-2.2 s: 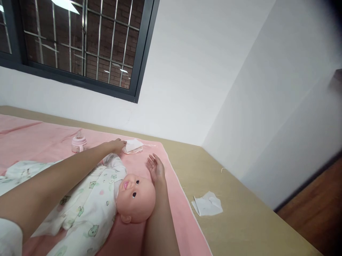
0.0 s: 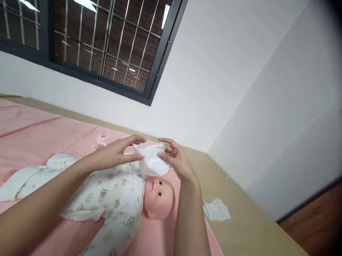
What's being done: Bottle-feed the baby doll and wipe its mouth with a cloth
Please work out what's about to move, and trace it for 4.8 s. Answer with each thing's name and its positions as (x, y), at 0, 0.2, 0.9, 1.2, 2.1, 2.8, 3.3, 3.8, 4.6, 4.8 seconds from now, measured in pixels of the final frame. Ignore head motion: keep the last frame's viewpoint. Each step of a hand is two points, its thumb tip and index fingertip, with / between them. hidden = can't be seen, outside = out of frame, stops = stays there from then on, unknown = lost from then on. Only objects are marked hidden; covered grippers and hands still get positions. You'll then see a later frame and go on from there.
white wiping cloth: (153, 159) (144, 166) (138, 177) (145, 187) (142, 188) (147, 181) (149, 185) (149, 182) (145, 185) (145, 186)
left hand: (142, 157)/(147, 145) (145, 168)/(143, 165) (149, 171)/(142, 171) (150, 184)/(142, 181) (144, 179)/(139, 179) (141, 176)/(146, 185) (137, 180)/(150, 188) (139, 179)/(151, 186) (134, 180)/(149, 186) (136, 181)/(148, 187)
right hand: (158, 153)/(158, 140) (155, 153)/(155, 140) (161, 151)/(161, 142) (163, 157)/(163, 154) (157, 167)/(157, 166) stops

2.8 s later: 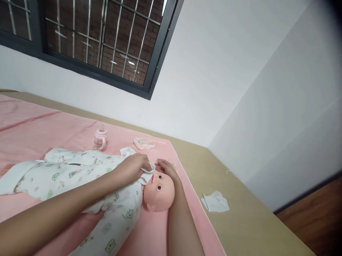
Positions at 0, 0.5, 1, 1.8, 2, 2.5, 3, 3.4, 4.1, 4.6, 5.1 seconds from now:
white wiping cloth: (146, 175) (148, 179) (148, 176) (144, 179) (144, 180) (145, 174) (146, 175) (146, 176) (147, 174) (145, 165) (141, 151)
left hand: (140, 170)/(146, 178) (137, 174)/(150, 182) (138, 173)/(150, 179) (134, 173)/(149, 179) (135, 174)/(147, 181) (140, 167)/(147, 173) (139, 168)/(149, 175) (138, 170)/(151, 177) (138, 169)/(144, 177) (141, 162)/(148, 159) (141, 160)/(148, 142)
right hand: (159, 161)/(158, 160) (159, 160)/(159, 160) (159, 160)/(159, 160) (159, 161)/(159, 160) (159, 161)/(159, 160) (159, 161)/(159, 160) (158, 161)/(159, 160) (159, 161)/(159, 160) (159, 161)/(159, 160) (161, 158)/(161, 157) (151, 145)/(154, 137)

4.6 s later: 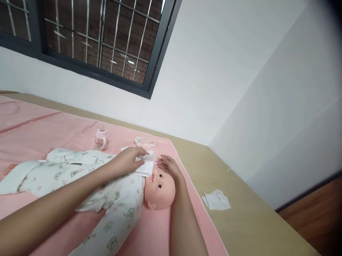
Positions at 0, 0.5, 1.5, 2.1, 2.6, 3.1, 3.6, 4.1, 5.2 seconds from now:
white wiping cloth: (145, 164) (142, 150) (166, 166) (165, 163) (153, 138) (145, 139) stops
pink baby bottle: (102, 139) (102, 139) (102, 139) (102, 139) (102, 139) (102, 139) (102, 139) (100, 136) (129, 135)
clear bottle cap: hidden hidden hidden hidden hidden hidden (169, 159) (173, 162) (173, 136)
left hand: (142, 161)/(149, 158) (141, 159)/(149, 142) (134, 138)/(135, 134) (112, 127)/(112, 125) (104, 127)/(98, 121) (102, 125)/(96, 118) (97, 131)/(95, 123) (100, 140)/(102, 126) (131, 140)/(131, 118)
right hand: (162, 157)/(161, 156) (151, 144)/(154, 136) (172, 164)/(171, 159) (171, 161)/(168, 157) (157, 138)/(155, 133) (152, 140)/(152, 135) (171, 151)/(169, 150) (171, 163)/(178, 158) (172, 138)/(179, 128)

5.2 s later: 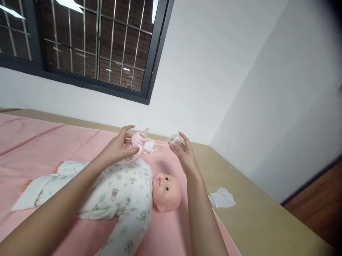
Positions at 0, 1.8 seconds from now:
pink baby bottle: (136, 144) (179, 164)
clear bottle cap: (175, 141) (183, 155)
left hand: (137, 148)/(134, 128) outside
right hand: (174, 143)/(179, 133) (178, 161)/(184, 150)

